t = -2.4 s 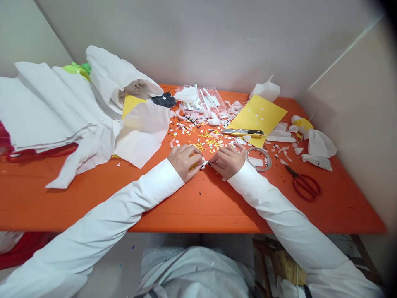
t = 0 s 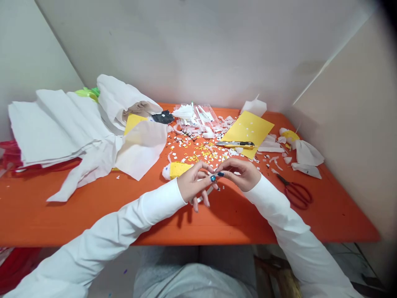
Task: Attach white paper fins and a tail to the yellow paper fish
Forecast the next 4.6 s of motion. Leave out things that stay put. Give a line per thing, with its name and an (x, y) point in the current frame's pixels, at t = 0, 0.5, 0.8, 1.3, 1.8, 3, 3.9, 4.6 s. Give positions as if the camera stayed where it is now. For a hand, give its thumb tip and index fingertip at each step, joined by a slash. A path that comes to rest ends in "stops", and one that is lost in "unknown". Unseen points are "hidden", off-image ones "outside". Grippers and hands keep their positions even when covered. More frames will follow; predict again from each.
roll of white tape: (206, 189) (213, 206) (212, 193) (204, 186) (202, 187) (204, 190) stops
red-handled scissors: (295, 191) (295, 191) (294, 190) (293, 189) (286, 198) (236, 204) stops
left hand: (219, 178)/(214, 173) (222, 185)/(220, 191) (214, 179)/(213, 180) (214, 179)/(213, 177) (216, 179)/(216, 175) (214, 179)/(223, 176) stops
right hand: (219, 173)/(217, 173) (221, 184)/(223, 179) (264, 173)/(262, 167) (297, 197)/(301, 195) (284, 206)/(279, 197) (232, 211)/(236, 202) (231, 203)/(235, 203) (231, 203)/(236, 204)

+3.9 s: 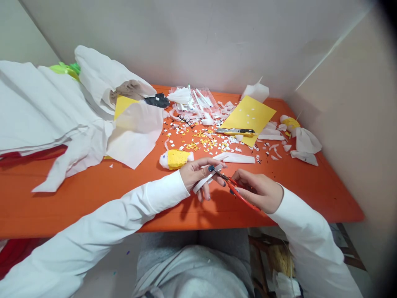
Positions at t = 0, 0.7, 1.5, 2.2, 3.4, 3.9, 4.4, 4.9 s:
roll of white tape: (206, 180) (207, 179) (207, 180) (207, 181) (218, 178) (252, 138) (282, 135) (281, 140)
red-handled scissors: (236, 190) (236, 188) (236, 189) (236, 191) (272, 163) stops
left hand: (216, 166)/(226, 164) (215, 166)/(225, 163) (217, 168)/(226, 165) (217, 170)/(227, 166) (215, 175)/(216, 142) (201, 167)/(214, 152) (203, 176)/(215, 155) (210, 186)/(214, 156)
right hand: (232, 190)/(235, 190) (233, 190)/(236, 191) (234, 189)/(235, 191) (232, 198)/(236, 193) (231, 182)/(227, 180) (258, 138)/(260, 135) (273, 138)/(276, 133) (220, 157)/(219, 159)

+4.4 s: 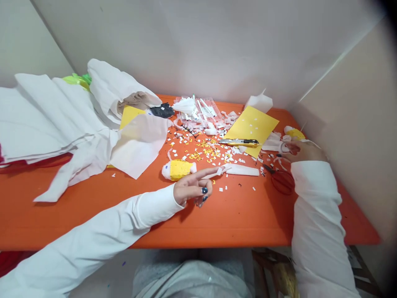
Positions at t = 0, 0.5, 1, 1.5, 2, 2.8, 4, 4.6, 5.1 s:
yellow paper fish: (179, 170) (179, 170) (187, 169) (194, 174) (195, 174) (196, 175) (198, 179) (197, 177) (201, 162)
left hand: (206, 192)/(219, 169) (213, 202)/(218, 168) (194, 171)/(197, 155) (199, 178)/(203, 164) (200, 178)/(205, 165) (200, 178)/(205, 165) (203, 183)/(209, 169) (203, 183)/(209, 163) (202, 177)/(194, 143)
right hand: (278, 151)/(282, 146) (224, 171)/(223, 172) (225, 168)/(227, 170) (211, 169)/(211, 169) (212, 168)/(214, 172) (210, 170)/(214, 172) (211, 169)/(215, 177) (210, 177)/(214, 177) (215, 174)/(215, 159)

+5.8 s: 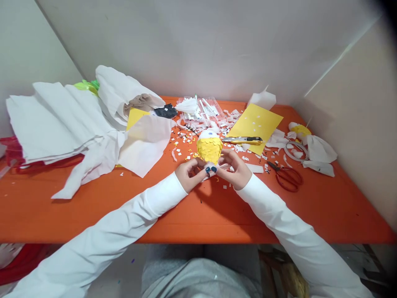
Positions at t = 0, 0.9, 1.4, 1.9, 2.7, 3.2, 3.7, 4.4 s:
yellow paper fish: (210, 148) (207, 149) (209, 150) (204, 152) (205, 155) stops
right hand: (213, 168)/(217, 154) (216, 169)/(217, 155) (219, 168)/(217, 156) (219, 168)/(216, 164) (218, 168)/(218, 169) (218, 169)/(219, 170) (218, 169)/(218, 170) (221, 167)/(220, 168)

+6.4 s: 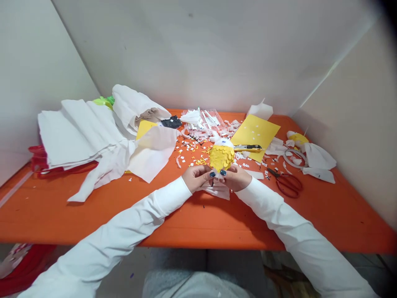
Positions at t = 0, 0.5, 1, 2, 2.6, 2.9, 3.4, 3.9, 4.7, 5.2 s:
yellow paper fish: (221, 156) (227, 153) (221, 159) (218, 160) (216, 158) (213, 157) (212, 158) (213, 159) (207, 156) (204, 157)
left hand: (216, 173)/(212, 179) (212, 171)/(211, 167) (212, 177)/(213, 174) (214, 173)/(211, 175) (212, 175)/(208, 174) (210, 174)/(207, 174) (211, 177)/(209, 177) (212, 178)/(208, 177) (214, 169)/(210, 175) (216, 172)/(207, 178)
right hand: (221, 174)/(214, 170) (228, 165)/(222, 168) (223, 173)/(215, 172) (223, 173)/(214, 176) (221, 170)/(214, 171) (216, 174)/(216, 169) (216, 172)/(221, 164) (216, 170)/(223, 163) (221, 174)/(222, 165) (221, 175)/(220, 175)

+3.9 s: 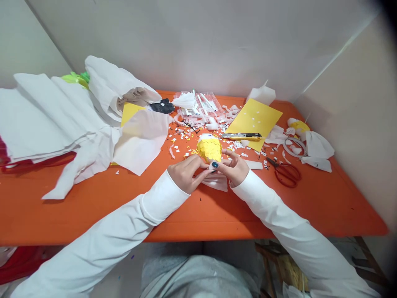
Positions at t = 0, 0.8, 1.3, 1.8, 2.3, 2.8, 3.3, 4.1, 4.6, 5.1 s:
yellow paper fish: (210, 149) (204, 146) (200, 148) (199, 148) (199, 148) (199, 149) (198, 149) (201, 150) (202, 148) (197, 144)
left hand: (209, 171)/(205, 169) (212, 161)/(206, 167) (213, 164)/(204, 171) (213, 165)/(204, 170) (214, 164)/(206, 169) (213, 165)/(206, 170) (212, 164)/(206, 169) (213, 165)/(205, 172) (215, 166)/(207, 171) (208, 161)/(202, 164)
right hand: (213, 163)/(221, 153) (219, 166)/(221, 157) (219, 167)/(218, 168) (219, 167)/(216, 165) (218, 168)/(217, 165) (217, 167)/(218, 166) (218, 168)/(214, 167) (219, 163)/(221, 165) (217, 167)/(222, 164) (229, 152)/(232, 156)

